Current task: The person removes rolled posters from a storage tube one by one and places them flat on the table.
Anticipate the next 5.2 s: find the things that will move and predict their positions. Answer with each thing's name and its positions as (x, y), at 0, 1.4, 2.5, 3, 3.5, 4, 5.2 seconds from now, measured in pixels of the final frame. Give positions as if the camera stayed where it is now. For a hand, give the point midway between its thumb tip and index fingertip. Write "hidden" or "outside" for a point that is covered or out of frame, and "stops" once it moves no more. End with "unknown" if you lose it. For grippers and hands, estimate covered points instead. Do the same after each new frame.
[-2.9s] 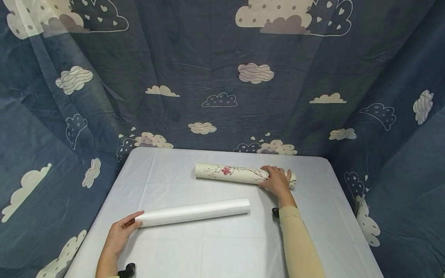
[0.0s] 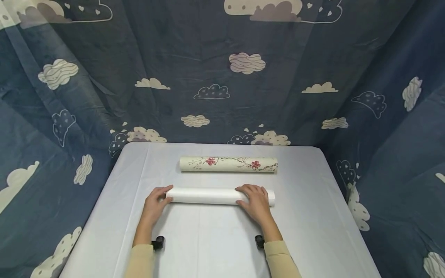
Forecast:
rolled cream poster with red blossom print: (229, 164) (229, 164) (228, 159) (228, 153) stops
white-backed colorful racing poster: (220, 196) (219, 197) (220, 201) (220, 203) (220, 204) (223, 206) (225, 207)
left hand: (180, 190) (208, 201) (214, 209) (221, 212) (229, 212) (234, 213) (237, 208)
right hand: (242, 194) (242, 191) (240, 185) (236, 184) (235, 183) (236, 186) (239, 195)

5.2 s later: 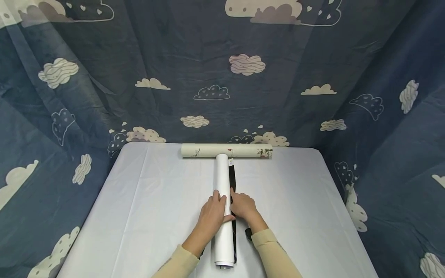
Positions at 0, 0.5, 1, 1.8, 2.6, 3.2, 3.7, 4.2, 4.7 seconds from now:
left hand: (236, 208) (236, 208) (238, 207) (234, 209) (233, 209) (233, 207) (228, 206) stops
right hand: (238, 195) (238, 194) (241, 195) (246, 196) (248, 195) (250, 195) stops

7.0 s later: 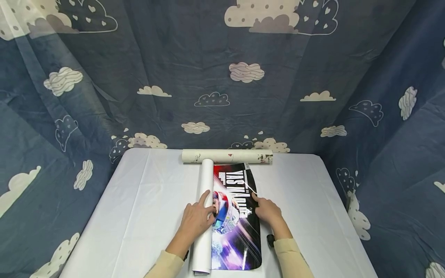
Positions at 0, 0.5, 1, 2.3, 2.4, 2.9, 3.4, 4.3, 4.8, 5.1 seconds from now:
left hand: (220, 212) (220, 211) (217, 211) (214, 210) (213, 210) (212, 208) (208, 208) (207, 209) stops
right hand: (261, 200) (263, 200) (267, 200) (270, 201) (270, 201) (271, 201) (272, 200) (276, 200) stops

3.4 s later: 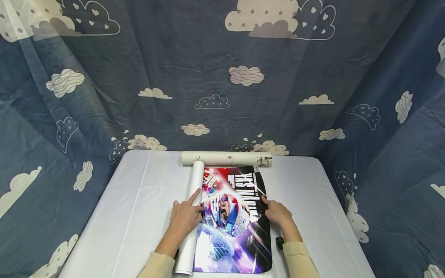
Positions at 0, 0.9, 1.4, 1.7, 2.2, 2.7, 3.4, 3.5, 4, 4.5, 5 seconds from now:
left hand: (208, 210) (206, 211) (205, 210) (204, 210) (204, 211) (202, 211) (201, 212) (200, 212) (197, 213) (198, 214) (194, 213)
right hand: (271, 202) (275, 202) (277, 202) (278, 202) (279, 202) (280, 202) (282, 201) (282, 201) (283, 201) stops

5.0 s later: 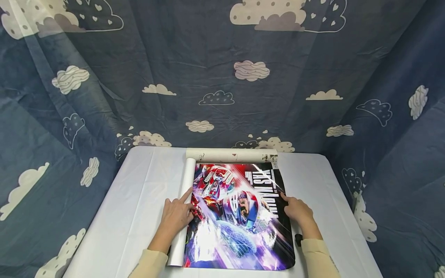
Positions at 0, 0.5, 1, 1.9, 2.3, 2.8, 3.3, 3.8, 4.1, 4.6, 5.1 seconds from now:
left hand: (199, 210) (197, 209) (196, 208) (192, 207) (191, 208) (190, 207) (189, 206) (186, 202) (179, 198) (171, 192) (169, 190)
right hand: (291, 199) (292, 199) (294, 199) (298, 199) (299, 199) stops

